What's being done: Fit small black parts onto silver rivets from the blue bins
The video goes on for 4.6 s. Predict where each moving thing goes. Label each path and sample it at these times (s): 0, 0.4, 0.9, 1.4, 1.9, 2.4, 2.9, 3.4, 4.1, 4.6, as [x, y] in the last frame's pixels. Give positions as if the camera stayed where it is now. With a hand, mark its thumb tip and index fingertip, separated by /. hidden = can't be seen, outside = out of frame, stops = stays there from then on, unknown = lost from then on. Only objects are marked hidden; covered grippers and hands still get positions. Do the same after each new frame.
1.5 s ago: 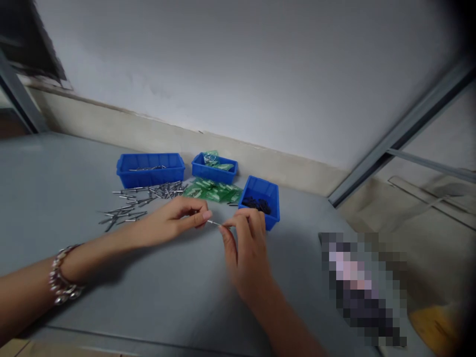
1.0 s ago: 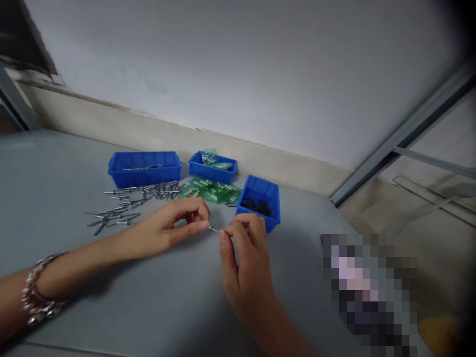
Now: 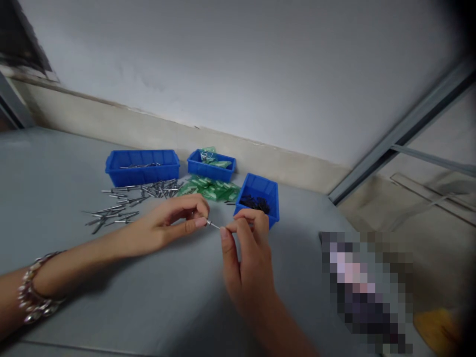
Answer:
left hand: [206, 220]/[202, 228] [205, 215]/[194, 233] [205, 218]/[201, 228] [204, 212]/[197, 230] [203, 215]/[197, 227] [203, 214]/[196, 230] [202, 216]/[196, 230] [201, 213]/[193, 230] [202, 218]/[198, 226] [203, 214]/[198, 226]
right hand: [230, 233]/[223, 240] [230, 233]/[222, 236] [232, 231]/[225, 238] [233, 233]/[225, 237] [228, 230]/[225, 230] [233, 233]/[225, 238] [231, 230]/[226, 229] [231, 233]/[221, 234] stops

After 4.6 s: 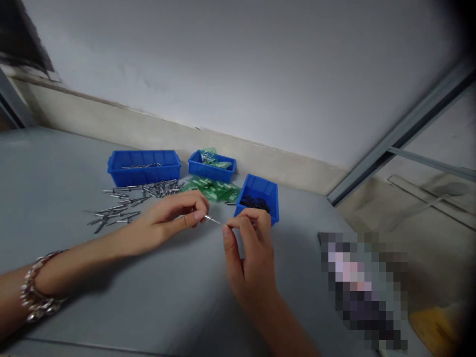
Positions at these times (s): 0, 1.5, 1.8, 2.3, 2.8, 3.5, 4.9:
left hand: [204, 213]/[200, 226] [205, 213]/[199, 229] [207, 215]/[203, 225] [207, 217]/[202, 225] [206, 214]/[198, 228] [208, 217]/[201, 228] [155, 183]/[159, 180]
right hand: [233, 231]/[224, 232] [233, 228]/[226, 232] [231, 230]/[224, 235] [229, 230]/[222, 237] [230, 229]/[223, 233] [231, 228]/[226, 234] [281, 222]/[280, 215]

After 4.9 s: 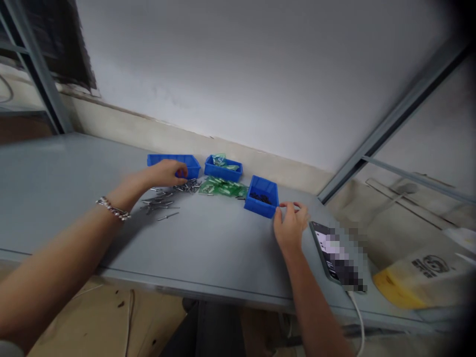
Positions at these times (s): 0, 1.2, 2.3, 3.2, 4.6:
left hand: [185, 179]/[186, 177] [181, 187]/[182, 188] [193, 180]/[202, 173] [197, 177]/[205, 173] [197, 178]/[201, 177]

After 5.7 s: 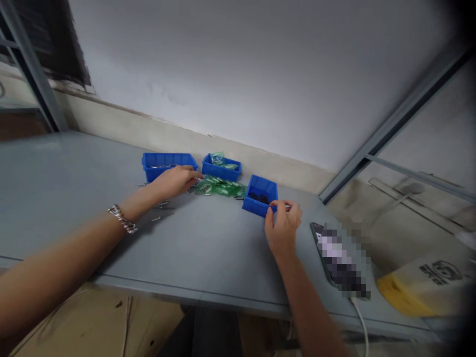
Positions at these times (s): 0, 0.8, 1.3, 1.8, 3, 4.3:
left hand: [197, 180]/[202, 179] [204, 184]/[210, 184] [220, 200]/[228, 189] [223, 208]/[233, 195] [224, 191]/[219, 204] [226, 194]/[219, 206]
right hand: [273, 210]/[270, 205] [266, 210]/[263, 205] [230, 202]/[226, 202] [226, 206]/[224, 208] [237, 202]/[238, 209] [236, 201]/[237, 209]

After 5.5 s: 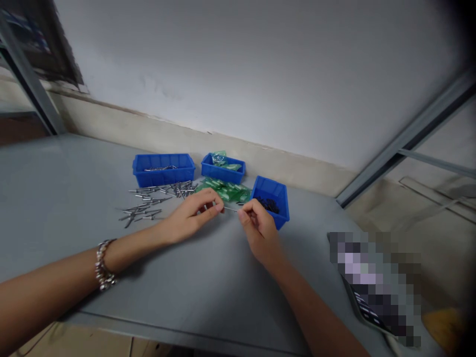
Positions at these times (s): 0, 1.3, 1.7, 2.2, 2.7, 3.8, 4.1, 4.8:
silver rivet: [229, 209] [229, 209] [229, 208] [229, 208] [228, 209] [148, 153] hidden hidden
left hand: [225, 206]/[220, 216] [224, 206]/[220, 214] [224, 205]/[220, 213] [222, 205]/[218, 211] [224, 213]/[226, 204] [150, 155]/[145, 160] [144, 162]/[135, 168] [170, 191]/[170, 189]
right hand: [241, 211]/[242, 220] [241, 208]/[243, 223] [241, 211]/[244, 219] [242, 207]/[243, 222] [240, 212]/[242, 221] [327, 218]/[345, 214] [321, 224]/[340, 224] [303, 218]/[317, 212]

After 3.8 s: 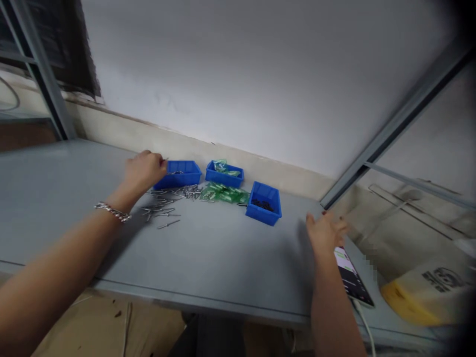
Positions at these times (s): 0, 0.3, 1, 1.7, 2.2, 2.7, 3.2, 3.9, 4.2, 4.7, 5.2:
left hand: [168, 161]/[160, 166] [161, 167]/[151, 172] [183, 192]/[182, 191] [174, 202]/[177, 203] [179, 197]/[181, 199] [196, 185]/[198, 185] [231, 216]/[238, 206] [240, 229]/[243, 209] [236, 213]/[230, 221] [237, 212]/[232, 216] [235, 209]/[231, 217]
right hand: [312, 216]/[326, 213] [308, 222]/[323, 221] [294, 216]/[305, 211] [289, 216]/[296, 211] [287, 217]/[294, 211] [287, 210]/[289, 206] [246, 218]/[242, 220] [243, 219]/[243, 228] [247, 216]/[248, 223] stops

